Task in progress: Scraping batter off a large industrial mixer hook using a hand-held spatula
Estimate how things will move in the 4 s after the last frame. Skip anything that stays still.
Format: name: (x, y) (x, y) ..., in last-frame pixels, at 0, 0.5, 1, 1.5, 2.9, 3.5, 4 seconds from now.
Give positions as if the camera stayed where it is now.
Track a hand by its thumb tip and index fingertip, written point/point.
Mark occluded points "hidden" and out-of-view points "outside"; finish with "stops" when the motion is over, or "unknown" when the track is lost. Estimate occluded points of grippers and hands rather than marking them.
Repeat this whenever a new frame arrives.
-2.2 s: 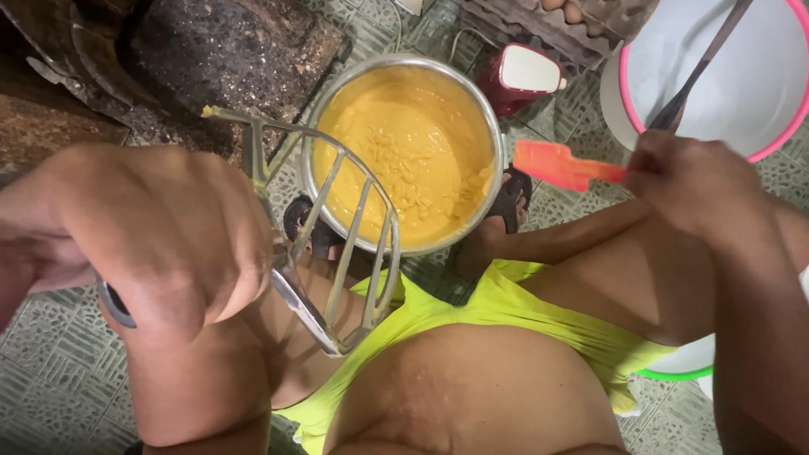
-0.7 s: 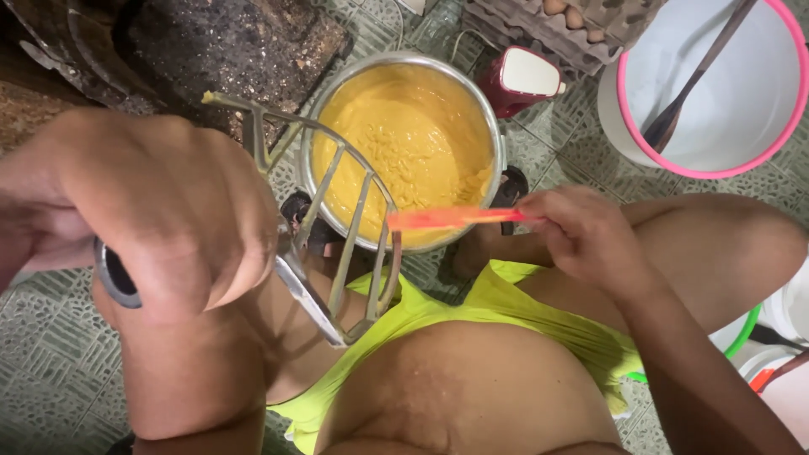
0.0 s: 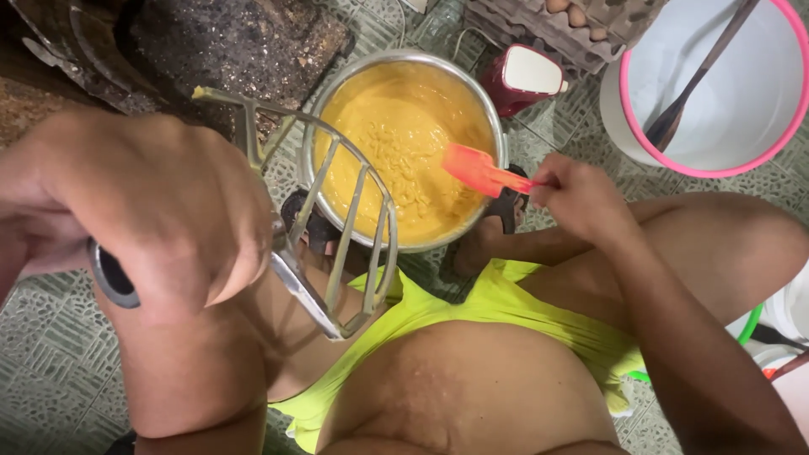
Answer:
metal mixer paddle: (303, 215) (299, 203) (302, 208) (306, 214) (300, 209) (294, 216) (288, 209)
orange-red spatula: (493, 176) (512, 198) (463, 281) (442, 191) (421, 270) (430, 282) (425, 277)
right hand: (546, 200)/(541, 192) (577, 219)/(567, 205) (535, 281)/(536, 292) (506, 206)/(504, 203) (514, 248)/(510, 255) (506, 267)/(505, 271) (507, 273)/(505, 277)

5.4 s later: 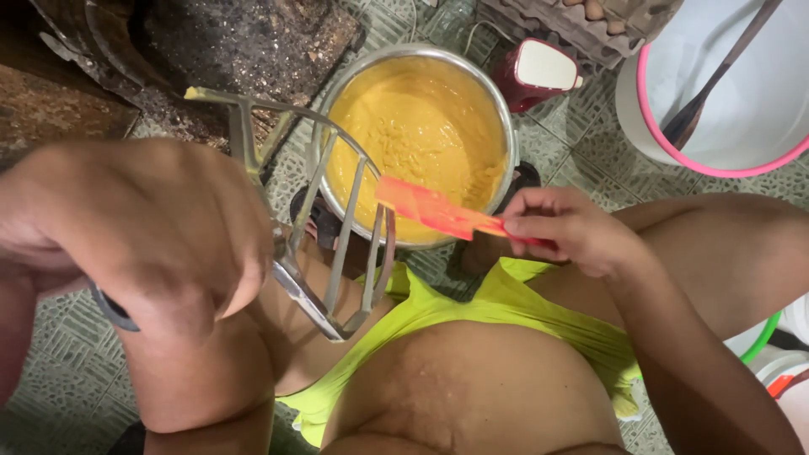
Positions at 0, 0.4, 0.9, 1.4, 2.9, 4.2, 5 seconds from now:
metal mixer paddle: (301, 217) (287, 224) (273, 225) (317, 238) (319, 241) (322, 249) (314, 241)
orange-red spatula: (455, 217) (449, 201) (551, 184) (427, 193) (450, 162) (431, 143) (396, 160)
right hand: (513, 227)/(509, 232) (511, 204)/(507, 208) (615, 215)/(594, 186) (484, 192)/(482, 178) (530, 179)/(526, 168) (513, 149)/(513, 137) (472, 169)/(475, 156)

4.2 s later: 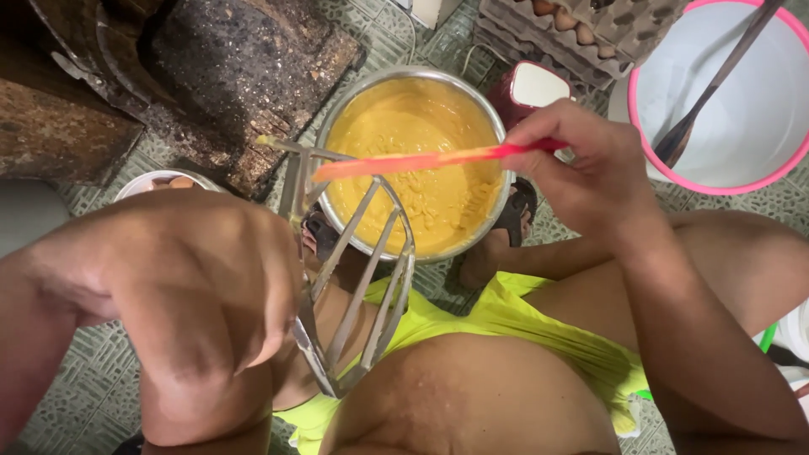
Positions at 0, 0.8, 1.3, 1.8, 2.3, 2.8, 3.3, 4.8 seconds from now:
metal mixer paddle: (326, 263) (320, 255) (315, 250) (327, 249) (296, 251) (311, 251) (291, 243) (263, 111)
orange-red spatula: (430, 159) (396, 175) (505, 196) (459, 232) (477, 253) (478, 230) (473, 236) (570, 185)
right hand: (508, 166)/(509, 155) (470, 184)/(472, 172) (565, 189)/(550, 188) (545, 242)/(531, 230) (551, 254)/(536, 243) (536, 244)/(530, 235) (549, 235)/(534, 223) (625, 217)/(631, 207)

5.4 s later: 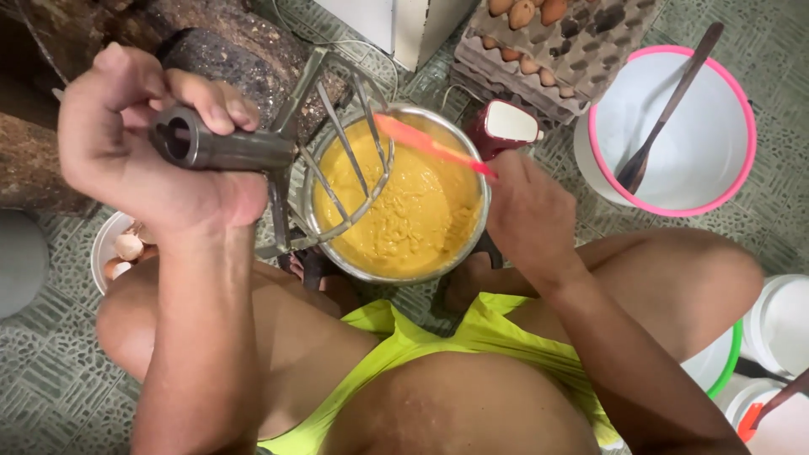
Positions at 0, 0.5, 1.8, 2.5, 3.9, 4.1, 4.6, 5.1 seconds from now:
metal mixer paddle: (297, 152) (291, 148) (298, 158) (298, 151) (304, 152) (297, 159) (289, 161) (264, 148)
orange-red spatula: (436, 148) (448, 143) (422, 147) (436, 170) (449, 166) (426, 147) (442, 119) (428, 157)
left hand: (96, 66)/(134, 95) (75, 68)/(122, 97) (63, 83)/(112, 108) (36, 72)/(107, 103) (86, 97)/(121, 125) (143, 107)/(165, 123) (190, 109)/(194, 118) (106, 81)/(133, 99)
right hand: (485, 181)/(496, 176) (514, 182)/(507, 173) (460, 217)/(470, 212) (483, 221)/(482, 218) (489, 213)/(489, 214) (496, 191)/(494, 192) (517, 171)/(518, 171) (509, 187)/(515, 184)

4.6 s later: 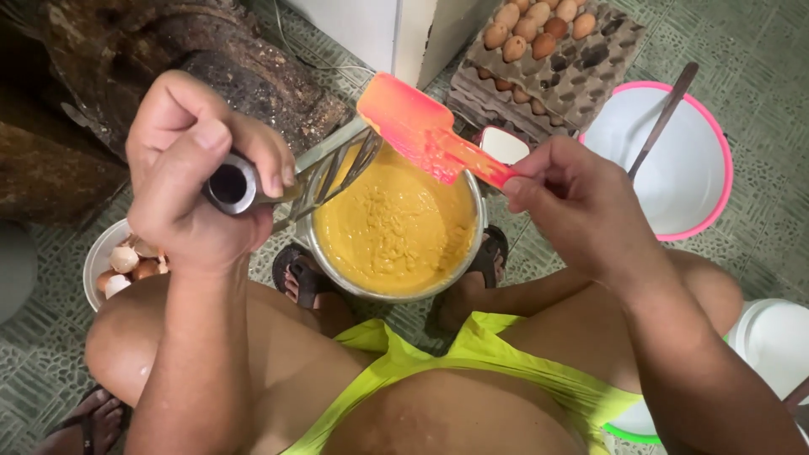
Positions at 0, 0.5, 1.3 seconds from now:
metal mixer paddle: (297, 179) (270, 166) (303, 162)
orange-red spatula: (440, 142) (425, 177) (400, 230)
left hand: (206, 130)/(208, 138) (121, 100)/(147, 119) (116, 103)/(158, 127)
right hand: (511, 192)/(512, 192) (503, 207)/(509, 204) (455, 270)/(456, 263)

